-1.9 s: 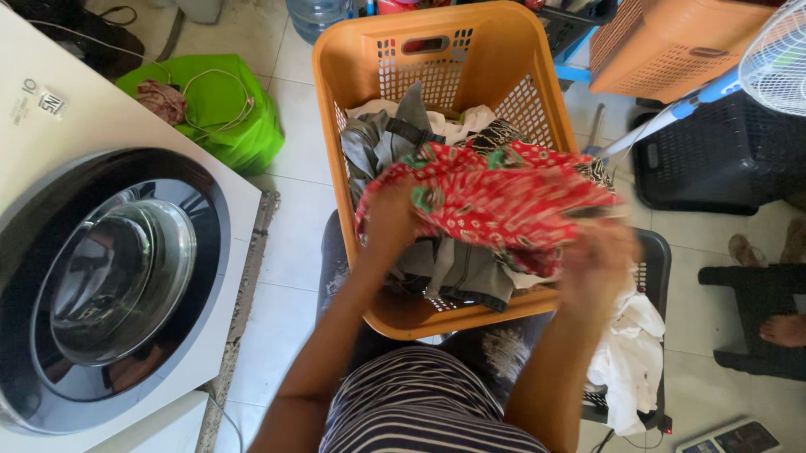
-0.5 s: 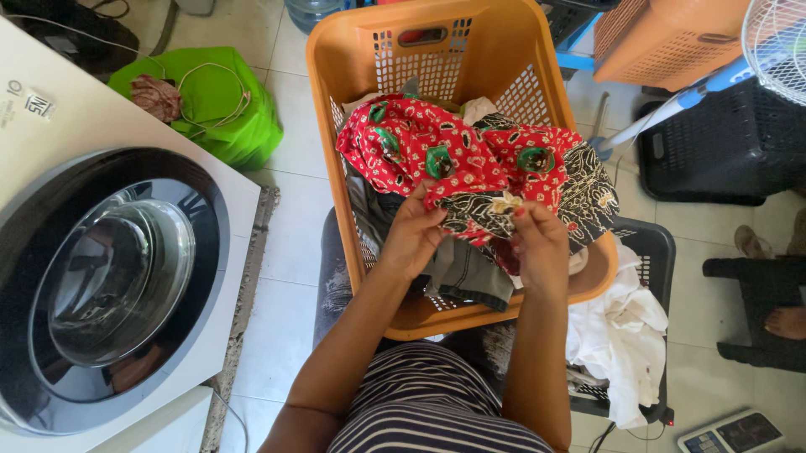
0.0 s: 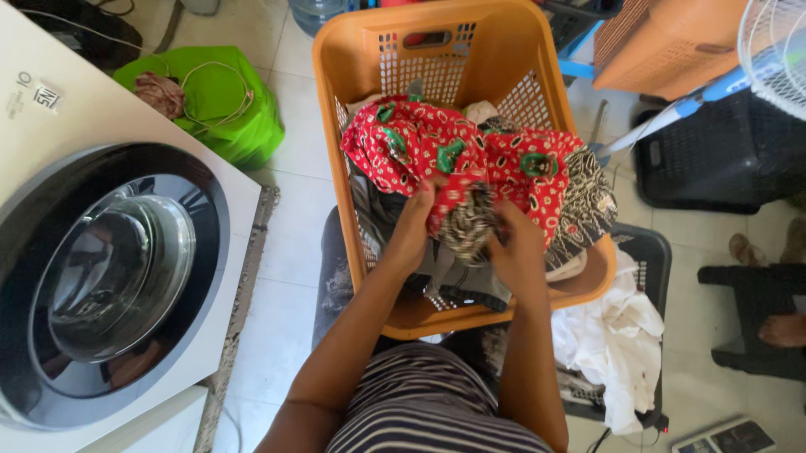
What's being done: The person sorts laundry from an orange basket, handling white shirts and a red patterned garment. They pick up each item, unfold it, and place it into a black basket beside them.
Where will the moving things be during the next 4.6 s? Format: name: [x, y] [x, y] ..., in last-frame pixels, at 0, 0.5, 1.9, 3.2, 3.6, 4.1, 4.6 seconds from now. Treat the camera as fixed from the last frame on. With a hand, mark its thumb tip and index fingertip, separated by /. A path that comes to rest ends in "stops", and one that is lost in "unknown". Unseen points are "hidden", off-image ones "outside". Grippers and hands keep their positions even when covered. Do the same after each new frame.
red patterned garment: [466, 166] [536, 190] [506, 139] [502, 76] [500, 112] [493, 124] [482, 116]
left hand: [433, 187]/[459, 184] [436, 173]/[391, 140] [487, 139]/[492, 33] outside [477, 93]/[456, 12] [457, 139]/[444, 62] outside
right hand: [491, 238]/[494, 211] outside [547, 157]/[575, 87] [549, 143]/[583, 113] [520, 141]/[517, 122] [497, 170]/[490, 143] [596, 133]/[595, 141]

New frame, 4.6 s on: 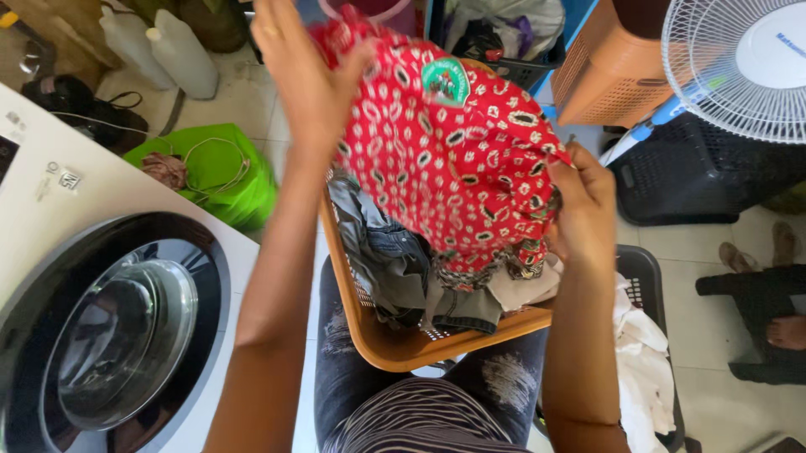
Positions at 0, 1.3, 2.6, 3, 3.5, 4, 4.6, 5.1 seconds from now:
red patterned garment: [447, 157] [453, 197] [485, 164] [450, 172] [450, 177] [451, 181] [488, 205] [498, 197]
left hand: [378, 59]/[318, 18] [391, 215]/[398, 221] [392, 126]/[386, 66] [472, 243]/[451, 232] [441, 247]/[438, 227] [428, 251]/[438, 231] [484, 273]/[481, 218] [513, 230]/[509, 168]
right hand: [551, 161]/[550, 168] [532, 211]/[532, 213] [649, 212]/[658, 212] [499, 222]/[497, 230] [488, 227]/[488, 229] [487, 217]/[491, 220] [755, 333]/[760, 325] [525, 229]/[546, 215]

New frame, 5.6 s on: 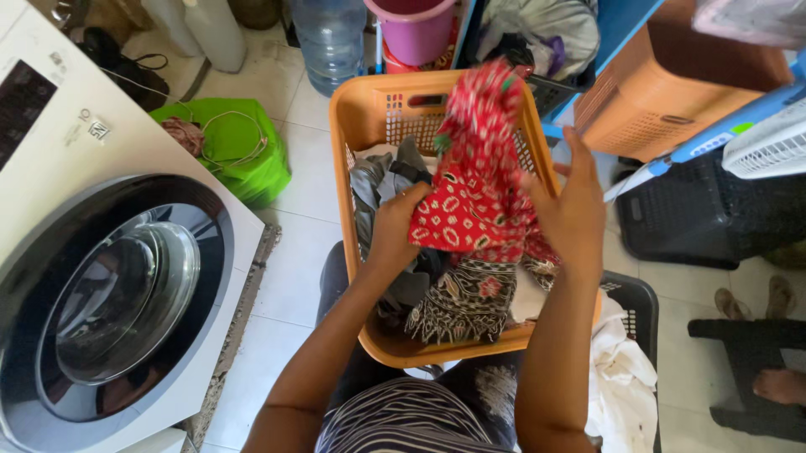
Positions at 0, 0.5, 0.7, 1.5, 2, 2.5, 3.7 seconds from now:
red patterned garment: [479, 201] [477, 155] [483, 144] [524, 221] [450, 214] [465, 150] [471, 215]
left hand: [442, 216]/[432, 185] [343, 155]/[303, 105] [392, 177]/[386, 143] [415, 159]/[412, 102] [405, 150]/[412, 125] [439, 192]/[383, 133] [428, 201]/[424, 198]
right hand: [516, 191]/[558, 143] [630, 150]/[656, 128] [553, 160]/[597, 98] [687, 217]/[682, 198] [487, 227]/[498, 186] [504, 193]/[525, 166] [524, 218]/[533, 207]

